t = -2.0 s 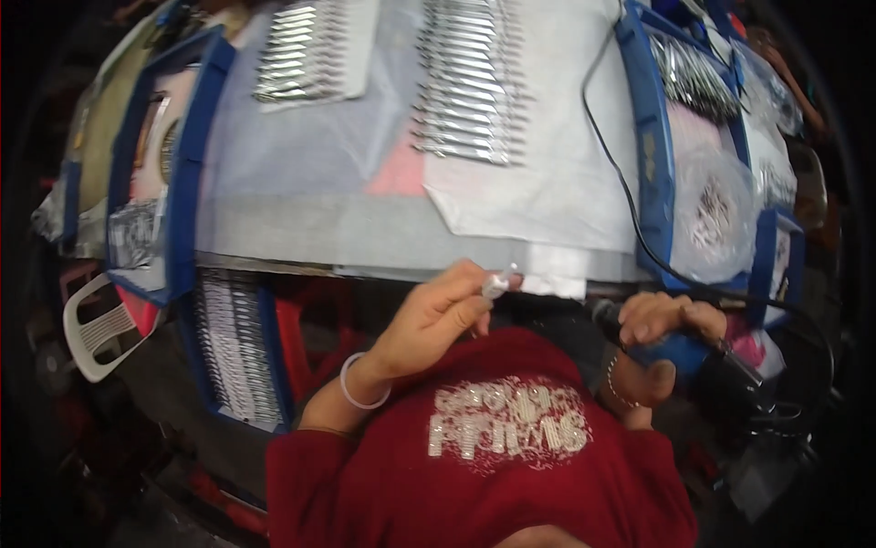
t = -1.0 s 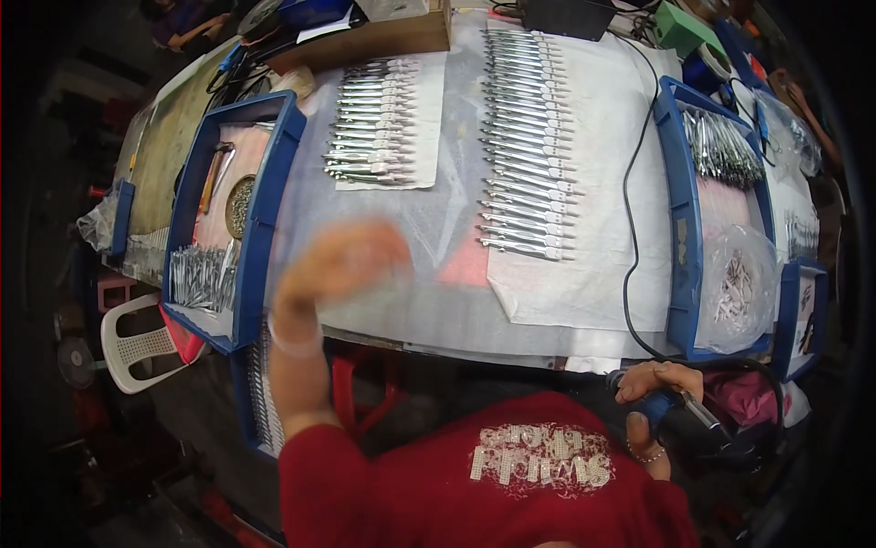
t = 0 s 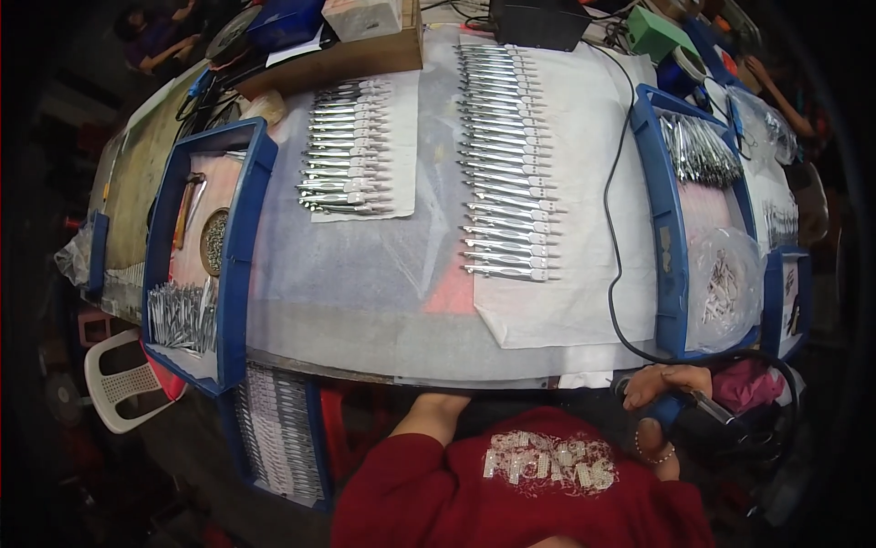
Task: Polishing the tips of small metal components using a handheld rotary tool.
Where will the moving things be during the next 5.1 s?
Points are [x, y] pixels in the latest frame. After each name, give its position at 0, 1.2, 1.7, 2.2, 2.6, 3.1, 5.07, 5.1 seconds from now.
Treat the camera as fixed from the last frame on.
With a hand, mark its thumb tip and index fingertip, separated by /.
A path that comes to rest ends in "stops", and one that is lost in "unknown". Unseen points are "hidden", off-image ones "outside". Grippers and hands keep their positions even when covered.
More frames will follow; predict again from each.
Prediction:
blue and black corded rotary tool: [691, 416] [716, 436] [710, 430] [706, 436] [695, 416] [624, 398] [637, 453] [637, 452]
metal drafting compass with pale head: [511, 273] [511, 273] [511, 273] [515, 282] [562, 399] [567, 398] stops
left hand: [458, 365]/[460, 361] [520, 292]/[528, 280] [516, 280]/[516, 273] [516, 294]/[525, 281] [563, 399]/[572, 390] [563, 382]/[581, 402] [576, 392]/[576, 414] [576, 392]/[577, 413]
right hand: [635, 426]/[673, 372] [667, 441]/[704, 397] [659, 429]/[690, 381] [643, 432]/[687, 386] [640, 416]/[671, 374] [593, 414]/[607, 385] [599, 477]/[629, 429] [599, 476]/[629, 431]

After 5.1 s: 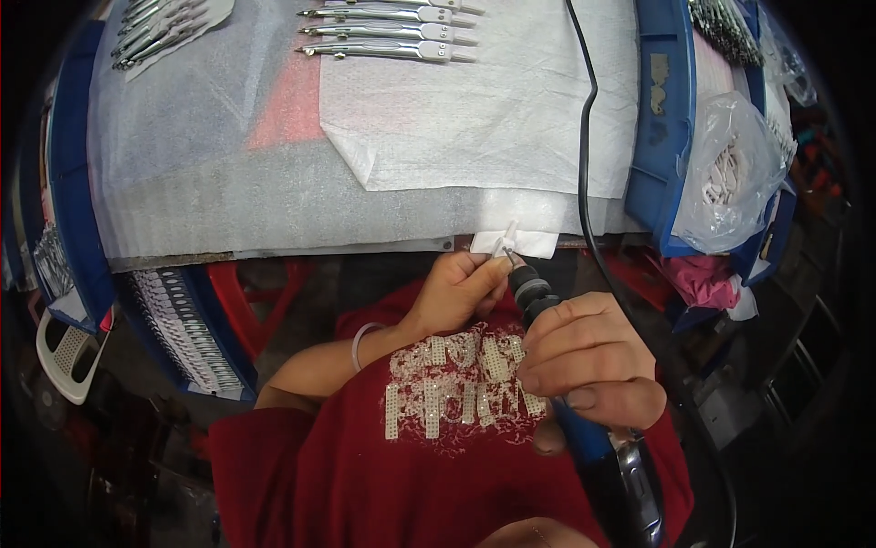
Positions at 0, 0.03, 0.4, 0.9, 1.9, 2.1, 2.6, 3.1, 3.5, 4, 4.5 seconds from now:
blue and black corded rotary tool: [591, 432] [591, 429] [584, 426] [606, 425] [602, 420] [601, 418] [608, 425] [603, 421] [601, 420] [613, 412] [607, 425]
left hand: [506, 257]/[504, 289] [505, 256]/[506, 288] [504, 269]/[518, 275] [505, 258]/[514, 281] [507, 262]/[511, 287] [507, 258]/[507, 289] [508, 257]/[510, 285] [506, 268]/[518, 274] [507, 261]/[503, 291] [508, 260]/[519, 278] [505, 258]/[502, 288]
right hand: [525, 445]/[585, 392] [524, 444]/[584, 394] [515, 430]/[545, 388] [541, 439]/[606, 385] [549, 395]/[575, 381] [558, 407]/[593, 374] [541, 438]/[602, 382] [539, 443]/[594, 394] [540, 435]/[577, 381] [551, 433]/[616, 376] [545, 438]/[590, 383]

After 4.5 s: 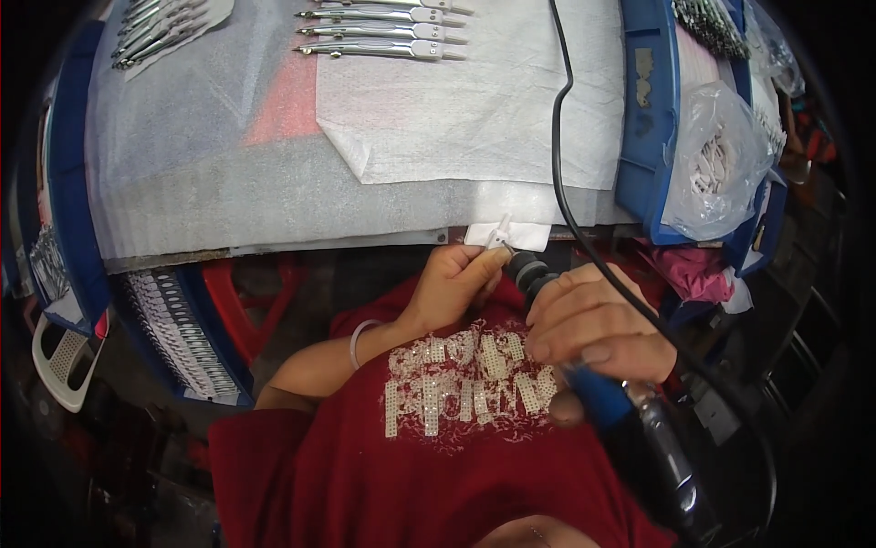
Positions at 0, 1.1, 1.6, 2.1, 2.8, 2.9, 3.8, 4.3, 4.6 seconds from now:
blue and black corded rotary tool: [609, 404] [666, 394] [653, 365] [683, 391] [667, 439] [669, 417] [562, 235] [695, 394] [694, 404]
metal drafting compass with pale head: [494, 245] hidden [124, 14] hidden hidden hidden hidden hidden hidden
left hand: [499, 251]/[497, 282] [136, 21]/[138, 11] [154, 16]/[164, 6] outside/[582, 538] [499, 542]/[515, 514] [500, 519]/[509, 489] [456, 264]/[473, 240] [405, 158]/[426, 129] [395, 53]/[404, 36]
right hand: [546, 423]/[590, 358] [604, 381]/[670, 344] [575, 339]/[639, 306] [625, 395]/[674, 300] [628, 433]/[678, 382] [640, 407]/[682, 364] [527, 258]/[549, 223] [660, 398]/[714, 332] [631, 399]/[711, 342]

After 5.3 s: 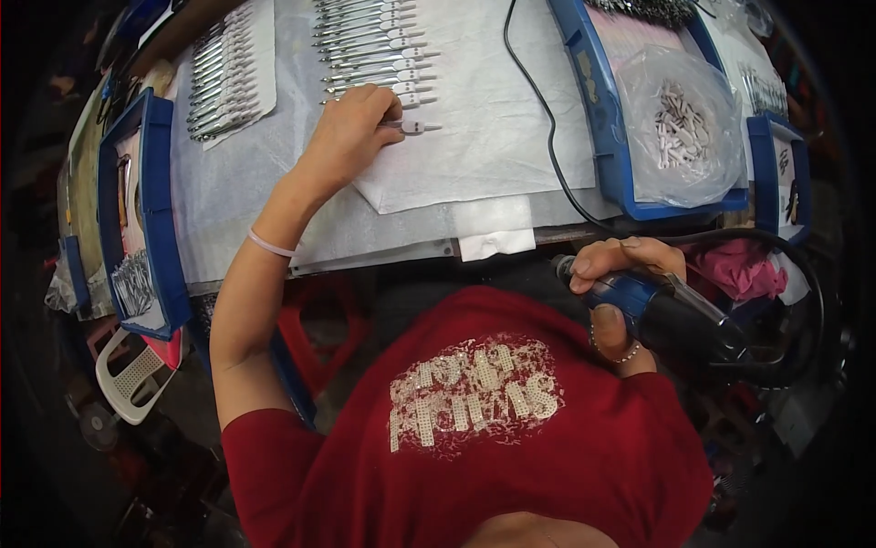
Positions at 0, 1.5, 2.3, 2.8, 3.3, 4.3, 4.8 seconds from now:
blue and black corded rotary tool: [657, 310] [540, 281] [568, 351] [530, 350] [512, 349] [532, 340] [525, 340]
metal drafting compass with pale head: [397, 127] [487, 265] [489, 258] stops
left hand: [397, 132]/[390, 117] [473, 250]/[503, 267] [499, 264]/[515, 273] [498, 261]/[506, 287] [498, 263]/[503, 291] [501, 264]/[517, 279] [501, 266]/[518, 274]
right hand: [587, 312]/[634, 242] [511, 300]/[507, 253] [541, 410]/[574, 319] [506, 398]/[527, 314] [471, 371]/[499, 325] [502, 391]/[528, 303] [487, 365]/[514, 313]

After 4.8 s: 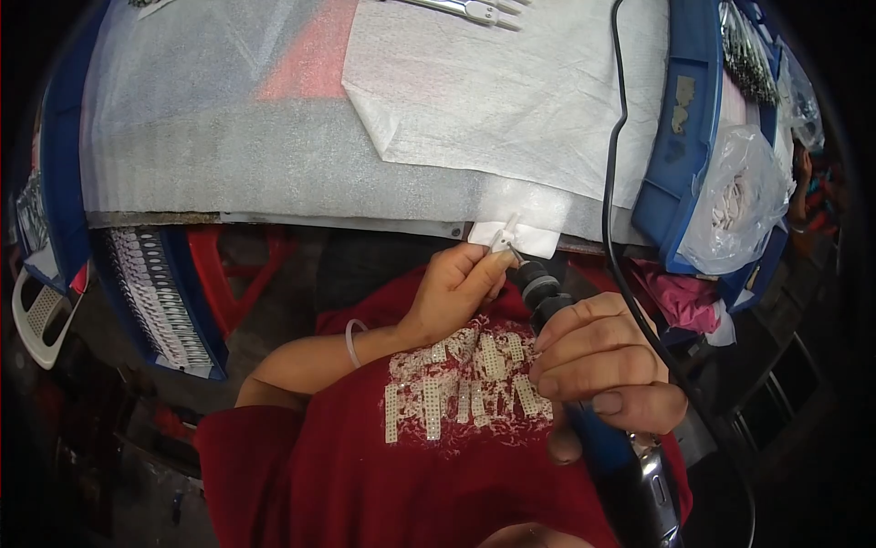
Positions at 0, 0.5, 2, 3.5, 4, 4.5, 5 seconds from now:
blue and black corded rotary tool: [602, 436] [610, 430] [617, 440] [706, 398] [682, 360] [661, 337] [655, 339]
metal drafting compass with pale head: [500, 245] [503, 247] [502, 244] [496, 264] [185, 18] outside hidden
left hand: [503, 256]/[516, 268] [506, 258]/[517, 270] [507, 255]/[516, 273] [503, 265]/[517, 278] [190, 38]/outside unknown
right hand: [540, 444]/[596, 401] [538, 451]/[613, 390] [546, 462]/[631, 403] [671, 420]/[741, 333] [636, 353]/[680, 294] [598, 316]/[647, 282] [582, 313]/[639, 282]

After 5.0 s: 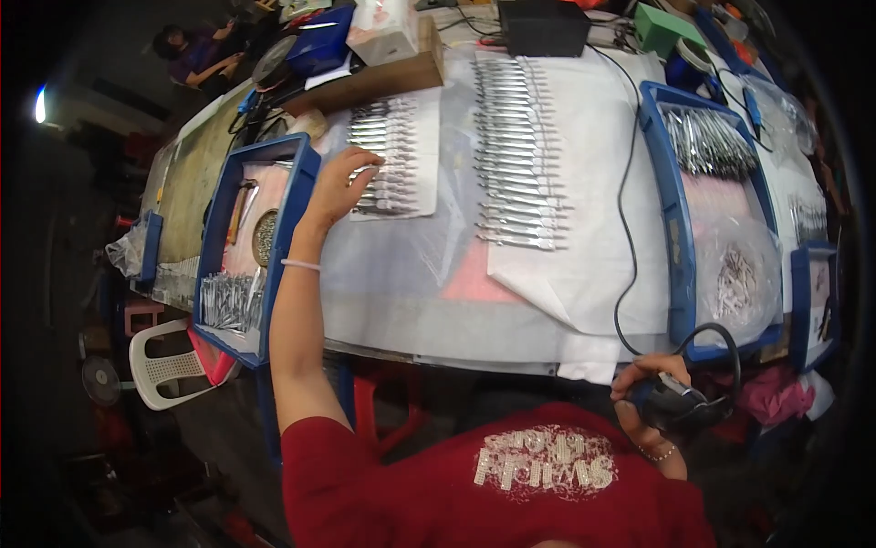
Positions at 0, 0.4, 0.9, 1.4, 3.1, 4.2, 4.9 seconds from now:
blue and black corded rotary tool: [671, 403] [666, 437] [687, 417] [689, 418] [632, 392] [623, 435] [611, 426]
metal drafting compass with pale head: [521, 240] [521, 240] [521, 240] [523, 235] [574, 387] [579, 381] [585, 387]
left hand: [374, 171]/[379, 162] [564, 332]/[568, 305] [529, 272]/[531, 259] [525, 245]/[525, 235] [574, 381]/[592, 395] [583, 387]/[594, 398] [589, 393]/[596, 407]
right hand: [613, 400]/[641, 366] [612, 431]/[638, 386] [630, 415]/[662, 378] [630, 416]/[662, 375] [593, 410]/[605, 374] [586, 459]/[623, 419] [575, 446]/[606, 411]

